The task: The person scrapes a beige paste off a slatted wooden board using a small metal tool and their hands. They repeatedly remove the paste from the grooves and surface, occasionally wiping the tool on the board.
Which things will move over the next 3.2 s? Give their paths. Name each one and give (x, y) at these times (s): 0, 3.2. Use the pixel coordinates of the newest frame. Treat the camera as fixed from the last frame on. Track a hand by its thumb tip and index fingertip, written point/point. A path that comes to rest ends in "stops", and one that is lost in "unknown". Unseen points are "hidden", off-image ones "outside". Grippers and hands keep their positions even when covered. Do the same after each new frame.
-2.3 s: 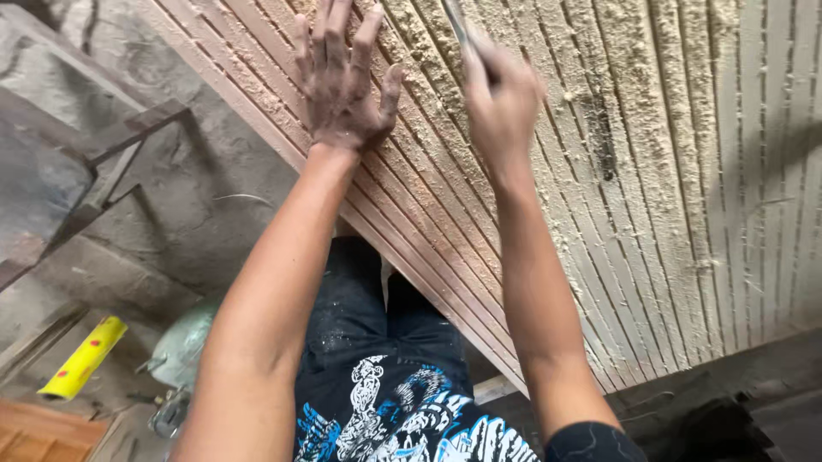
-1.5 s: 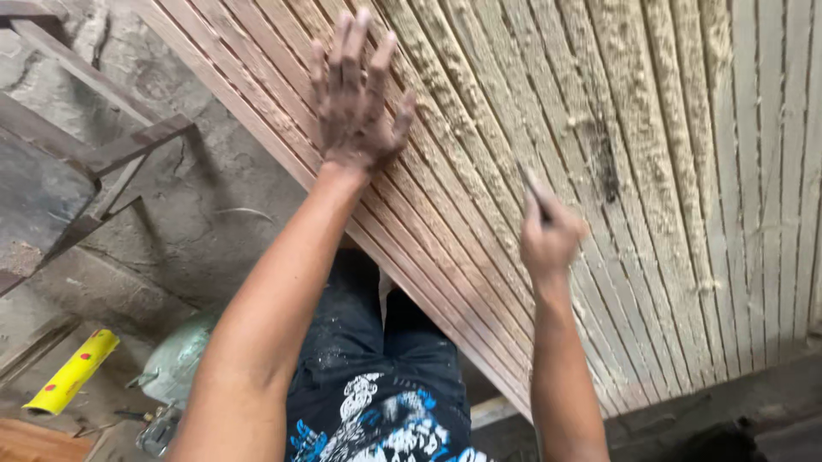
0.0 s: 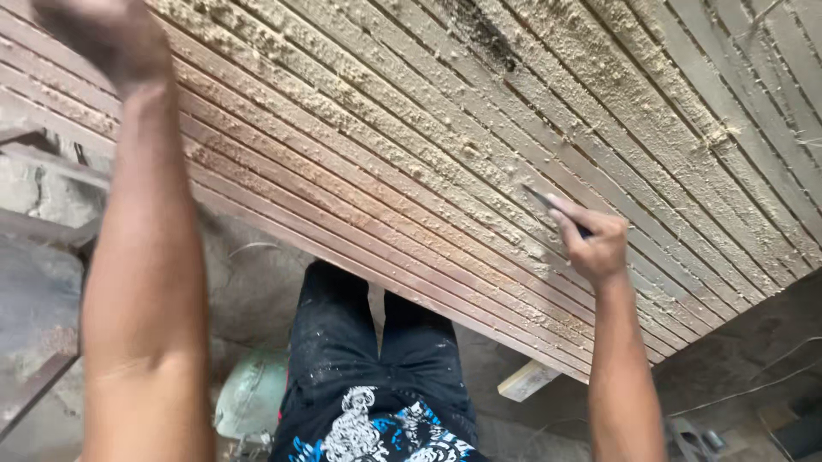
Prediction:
blue-handled metal scissors: (559, 212) (649, 297)
left hand: outside (498, 240)/(458, 225)
right hand: (550, 207)/(548, 190) (654, 296)/(641, 279)

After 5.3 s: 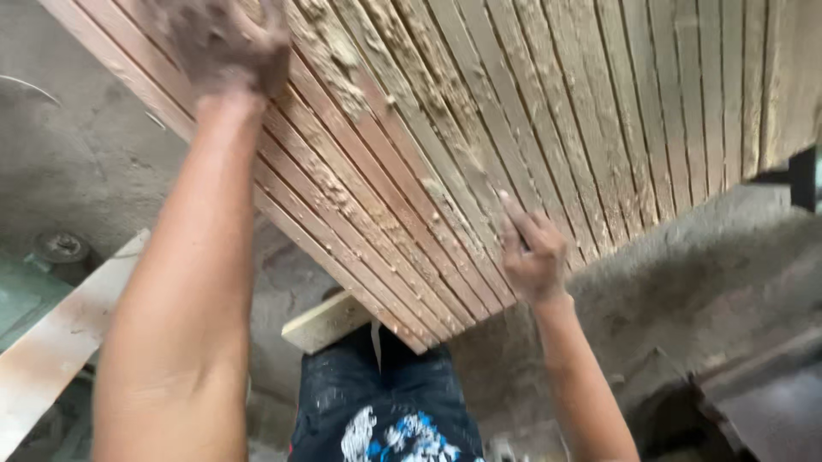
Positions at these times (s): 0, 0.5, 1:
blue-handled metal scissors: (514, 226) (545, 266) (540, 285)
right hand: (505, 209)/(501, 185) (535, 244)/(534, 224) (536, 262)/(534, 245)

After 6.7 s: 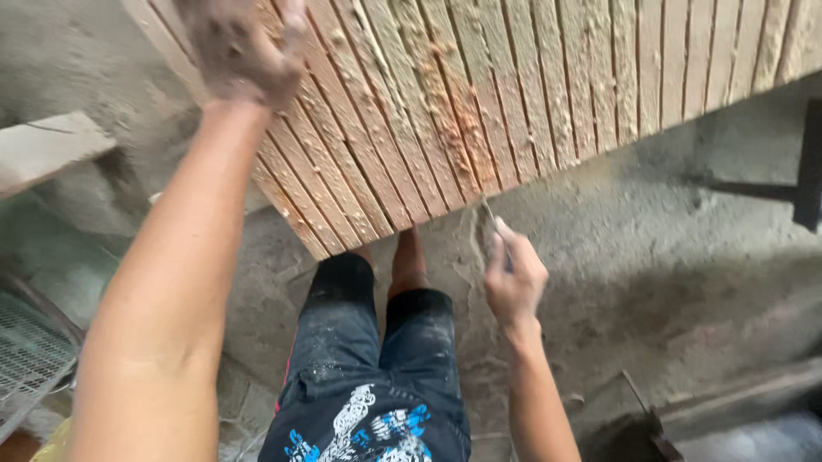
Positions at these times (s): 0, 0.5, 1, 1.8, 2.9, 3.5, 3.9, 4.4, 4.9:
blue-handled metal scissors: (498, 237) (514, 238) (459, 89) hidden hidden hidden hidden hidden hidden
right hand: (500, 220)/(501, 207) (510, 217)/(511, 203) (468, 89)/(468, 79) outside unknown

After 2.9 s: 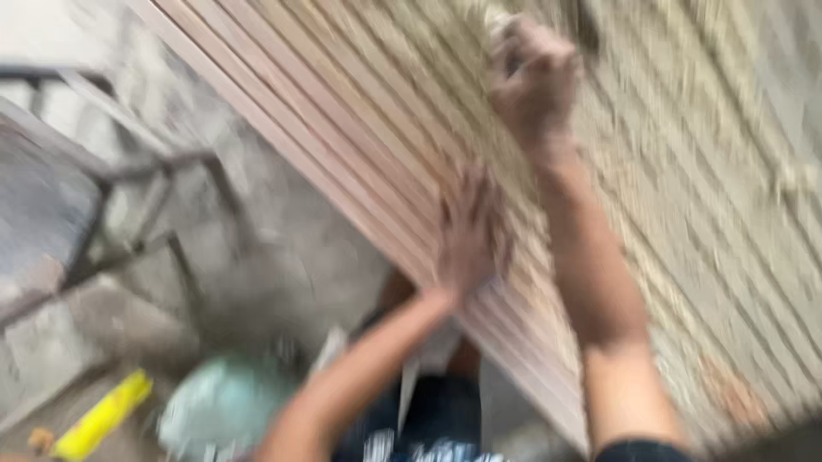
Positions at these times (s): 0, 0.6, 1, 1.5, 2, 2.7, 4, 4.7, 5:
blue-handled metal scissors: (509, 54) outside outside outside outside outside hidden outside hidden
left hand: (513, 214)/(495, 159) outside outside outside outside outside unknown
right hand: (509, 51)/(509, 67) outside outside outside outside outside unknown

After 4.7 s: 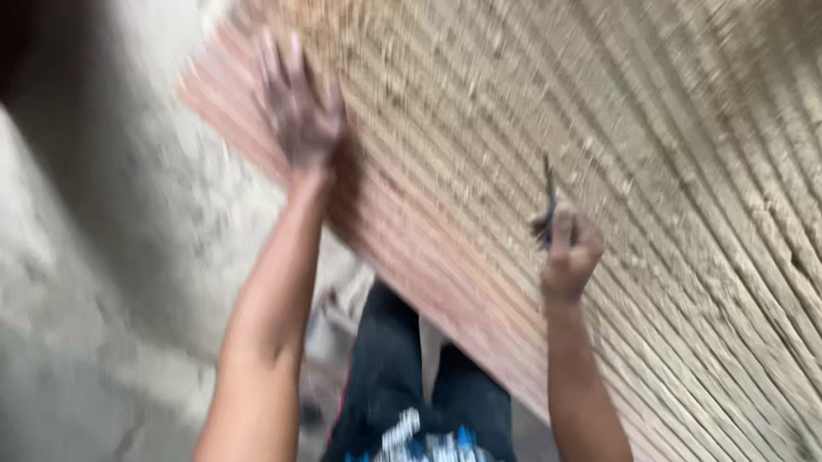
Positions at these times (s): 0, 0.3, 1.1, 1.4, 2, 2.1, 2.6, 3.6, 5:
blue-handled metal scissors: (550, 208) (436, 150) outside outside outside outside outside (549, 167) (598, 223)
left hand: (337, 87)/(299, 49) (356, 111)/(346, 72) outside outside outside outside outside (536, 157)/(540, 154) (604, 228)/(593, 223)
right hand: (560, 202)/(543, 211) (447, 142)/(442, 145) (530, 201)/(571, 204) (529, 214)/(561, 218) (530, 220)/(560, 219) (534, 218)/(565, 219) (535, 224)/(566, 231) (582, 242)/(616, 265) (670, 416)/(705, 437)

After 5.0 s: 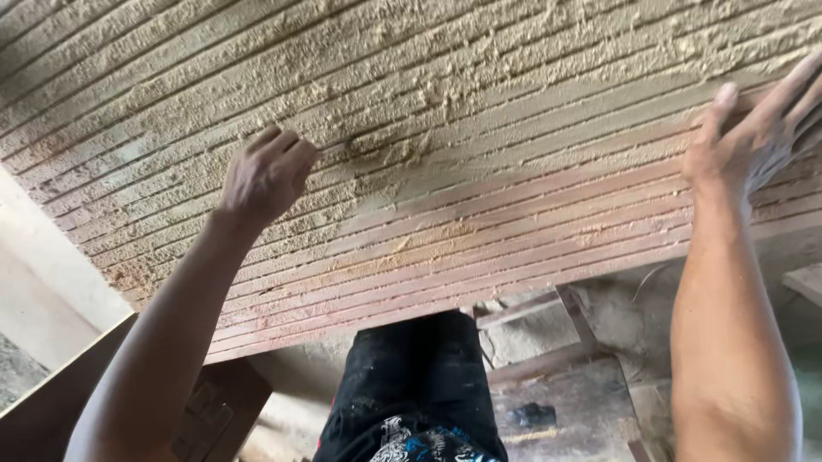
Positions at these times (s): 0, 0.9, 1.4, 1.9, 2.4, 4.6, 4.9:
blue-handled metal scissors: (317, 150) (348, 137) (478, 94) (633, 46) (518, 80) outside outside
left hand: (325, 146)/(317, 154) (365, 137)/(346, 144) (460, 93)/(454, 104) (618, 37)/(604, 43) (542, 74)/(515, 81) outside outside
right hand: (729, 108)/(815, 67) (736, 113)/outside (729, 113)/(816, 72) (746, 88)/outside outside outside outside

